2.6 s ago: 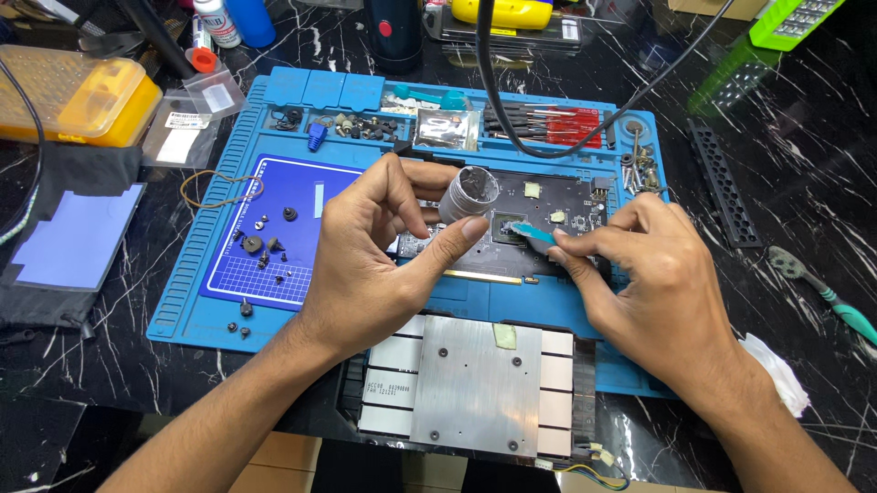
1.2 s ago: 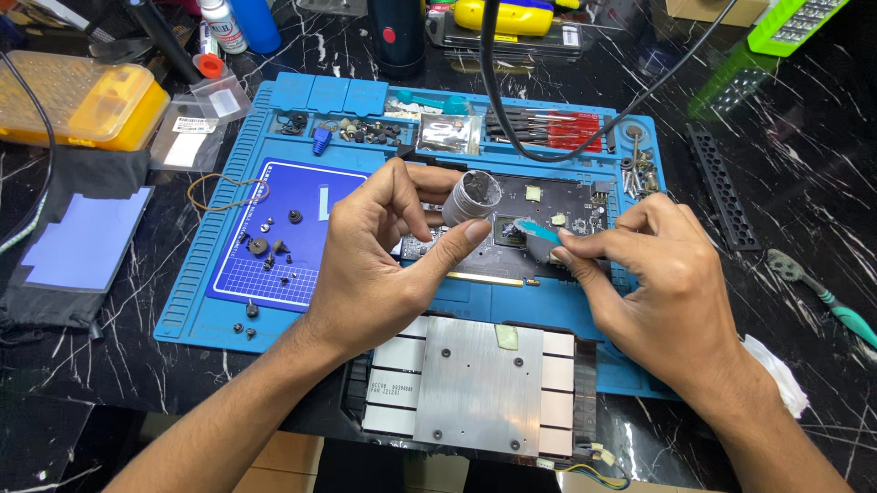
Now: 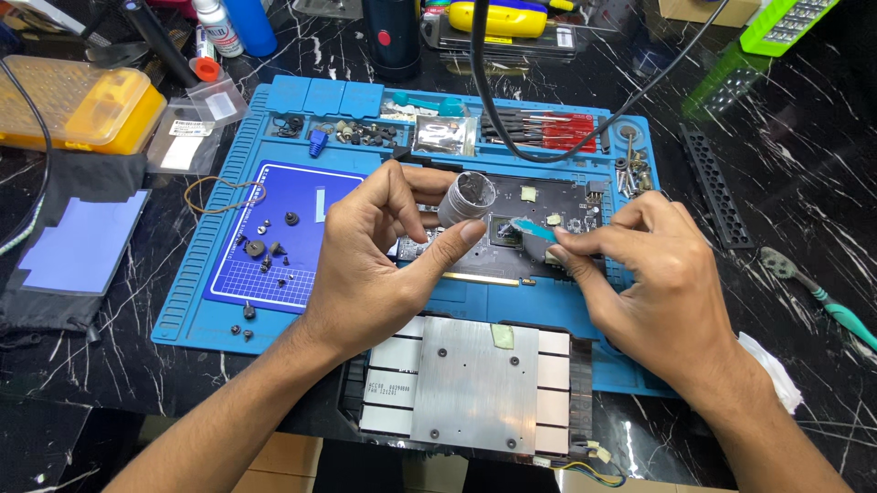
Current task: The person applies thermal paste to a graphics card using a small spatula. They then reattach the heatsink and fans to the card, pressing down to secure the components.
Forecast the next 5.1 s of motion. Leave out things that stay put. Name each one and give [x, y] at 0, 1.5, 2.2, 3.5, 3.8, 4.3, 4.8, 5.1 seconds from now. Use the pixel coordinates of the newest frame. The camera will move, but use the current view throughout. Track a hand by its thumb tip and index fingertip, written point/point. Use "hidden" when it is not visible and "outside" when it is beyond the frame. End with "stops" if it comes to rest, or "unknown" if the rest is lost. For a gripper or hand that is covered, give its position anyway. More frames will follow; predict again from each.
small gray thermal paste jar: [466, 200] [480, 228] [534, 456] [636, 450] [730, 393] [770, 298] [788, 317] [788, 317]
small teal spatula: [539, 231] [637, 221] [645, 487] outside [803, 420] [826, 302] [852, 323] [852, 323]
small round blue jar lid: hidden [621, 338] hidden [615, 326] [785, 320] [797, 329] [813, 339] [813, 339]
left hand: [476, 234]/[420, 242] [489, 269]/[425, 265] outside/[441, 486] outside/[653, 424] [754, 454]/[753, 382] [778, 341]/[782, 289] [784, 348]/[747, 245] [486, 288]/[471, 232]
right hand: [558, 251]/[565, 244] [674, 223]/[671, 225] [704, 459]/[701, 447] [601, 351]/[614, 316] [757, 339]/[773, 310] [817, 368]/[836, 334] outside [710, 443]/[688, 409]

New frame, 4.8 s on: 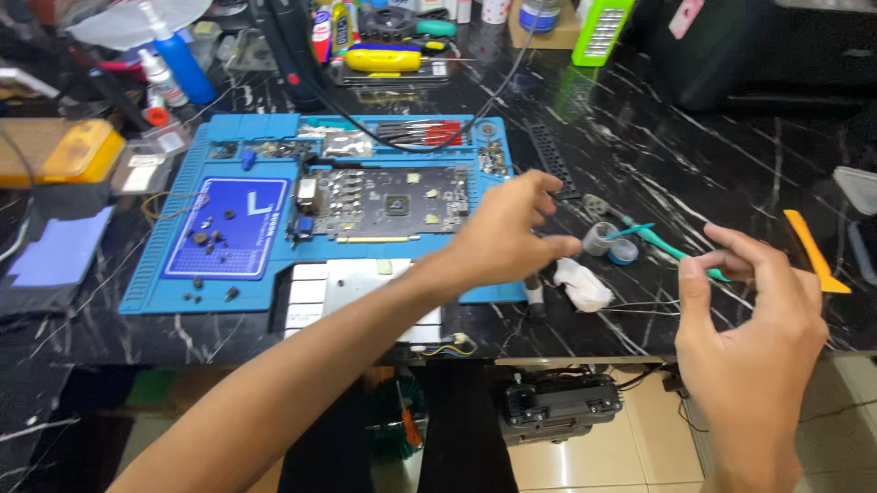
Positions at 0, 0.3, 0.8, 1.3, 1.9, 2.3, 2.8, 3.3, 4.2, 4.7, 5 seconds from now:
heatsink with black dual-fan shroud: [359, 294] [359, 294] [361, 303] [365, 302] [356, 295] [363, 247] [371, 245] [352, 250] [312, 292] [286, 256] [342, 232]
left hand: [580, 252]/[560, 192] [356, 225]/[353, 198] [292, 293]/[282, 310] [275, 300]/[277, 299] [262, 278]/[262, 262] [255, 232]/[258, 201] [251, 215]/[256, 202] [243, 249]/[238, 189] [346, 406]/[285, 237] [369, 342]/[261, 208] [365, 307]/[296, 163]
right hand: [693, 270]/[711, 238] [523, 312]/[515, 298] [459, 291]/[464, 298] [464, 290]/[467, 285] [439, 289]/[464, 276] [489, 237]/[502, 214] [493, 245]/[504, 220] [471, 284]/[475, 258] [426, 334]/[425, 280] [418, 350]/[389, 333] [450, 320]/[505, 193]

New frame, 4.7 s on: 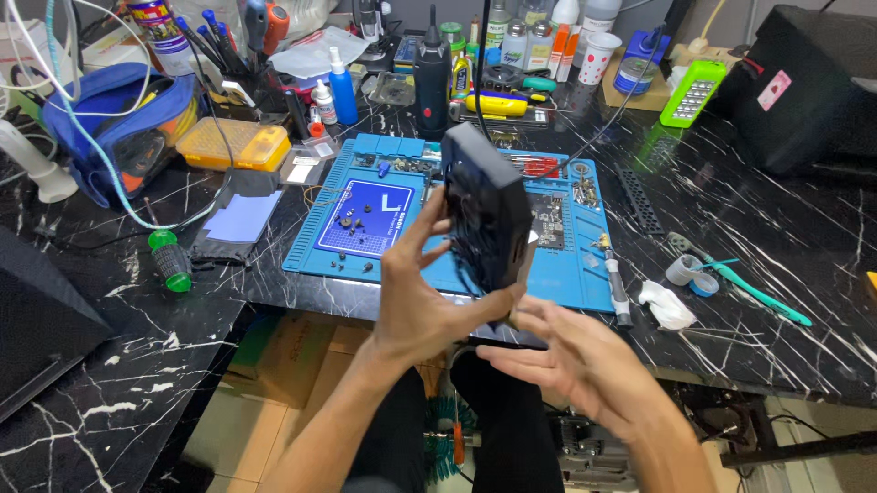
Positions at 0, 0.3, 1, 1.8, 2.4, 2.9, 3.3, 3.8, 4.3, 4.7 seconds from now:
heatsink with black dual-fan shroud: [486, 212] [513, 206] [531, 205] [528, 195] [532, 187] [527, 196] [510, 197] [507, 194] stops
left hand: [515, 291]/[443, 189] [498, 276]/[474, 161] [515, 271]/[557, 131] [450, 172]/[470, 158] [396, 211]/[444, 165] [409, 199]/[432, 165] [451, 209]/[438, 183] [437, 228]/[436, 221] [441, 234]/[438, 228] [445, 227]/[438, 231]
right hand: [543, 310]/[507, 304] [575, 288]/[630, 199] [552, 276]/[575, 130] [565, 243]/[542, 173] [560, 241]/[549, 172] [552, 246]/[540, 175] [530, 245]/[521, 174] [523, 243]/[515, 173] stops

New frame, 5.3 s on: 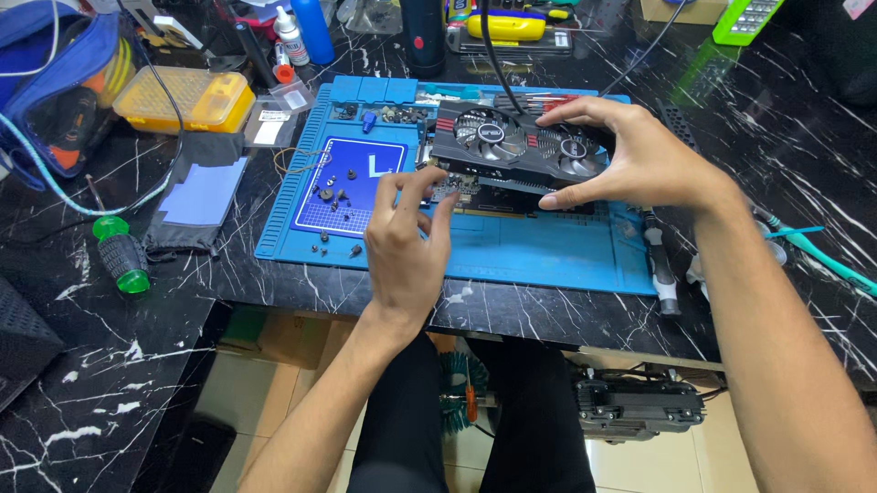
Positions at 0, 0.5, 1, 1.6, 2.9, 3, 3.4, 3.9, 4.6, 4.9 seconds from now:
left hand: [448, 202]/[444, 184] [446, 178]/[448, 184] [442, 188]/[449, 190] [439, 185]/[455, 187] [446, 186]/[458, 198] [446, 186]/[457, 198] [451, 187]/[458, 201] [454, 190]/[466, 200] [444, 215]/[466, 205] [438, 226]/[468, 199]

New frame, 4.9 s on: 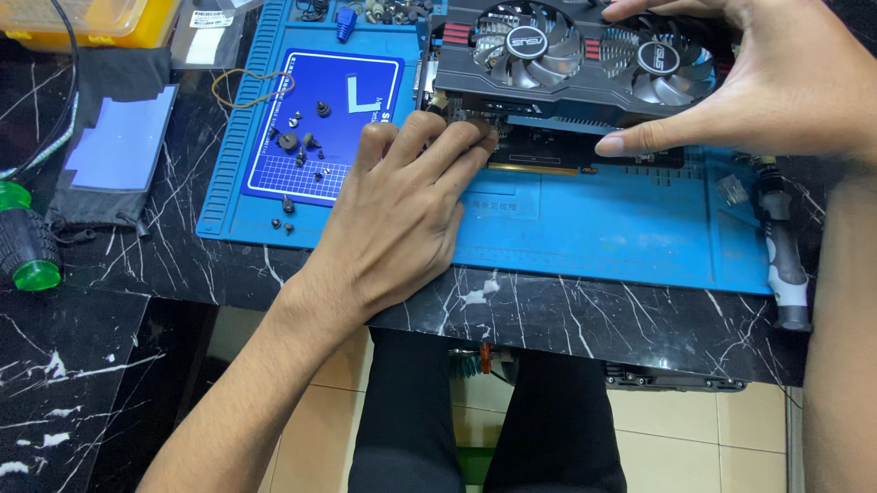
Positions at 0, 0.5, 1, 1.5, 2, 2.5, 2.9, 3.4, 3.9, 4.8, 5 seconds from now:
heatsink with black dual-fan shroud: [581, 60] [581, 61] [581, 61] [587, 56] [582, 58] [577, 70] [569, 76] [569, 77] [568, 69] [563, 80] [566, 79]
left hand: [447, 190]/[491, 147] [439, 196]/[489, 142] [445, 197]/[490, 142] [443, 195]/[482, 148] [404, 129]/[410, 88] [436, 103]/[459, 42] [431, 110]/[454, 50] [473, 127]/[453, 26] [463, 106]/[452, 20] [466, 127]/[444, 18] [468, 131]/[447, 19]
right hand: [622, 156]/[618, 15] [622, 155]/[624, 13] [624, 153]/[628, 11] [627, 153]/[627, 10] [623, 158]/[620, 15] [619, 164]/[606, 24] [611, 173]/[596, 29] [612, 169]/[597, 27] [615, 141]/[623, 19] [604, 168]/[597, 39] [606, 167]/[599, 38]

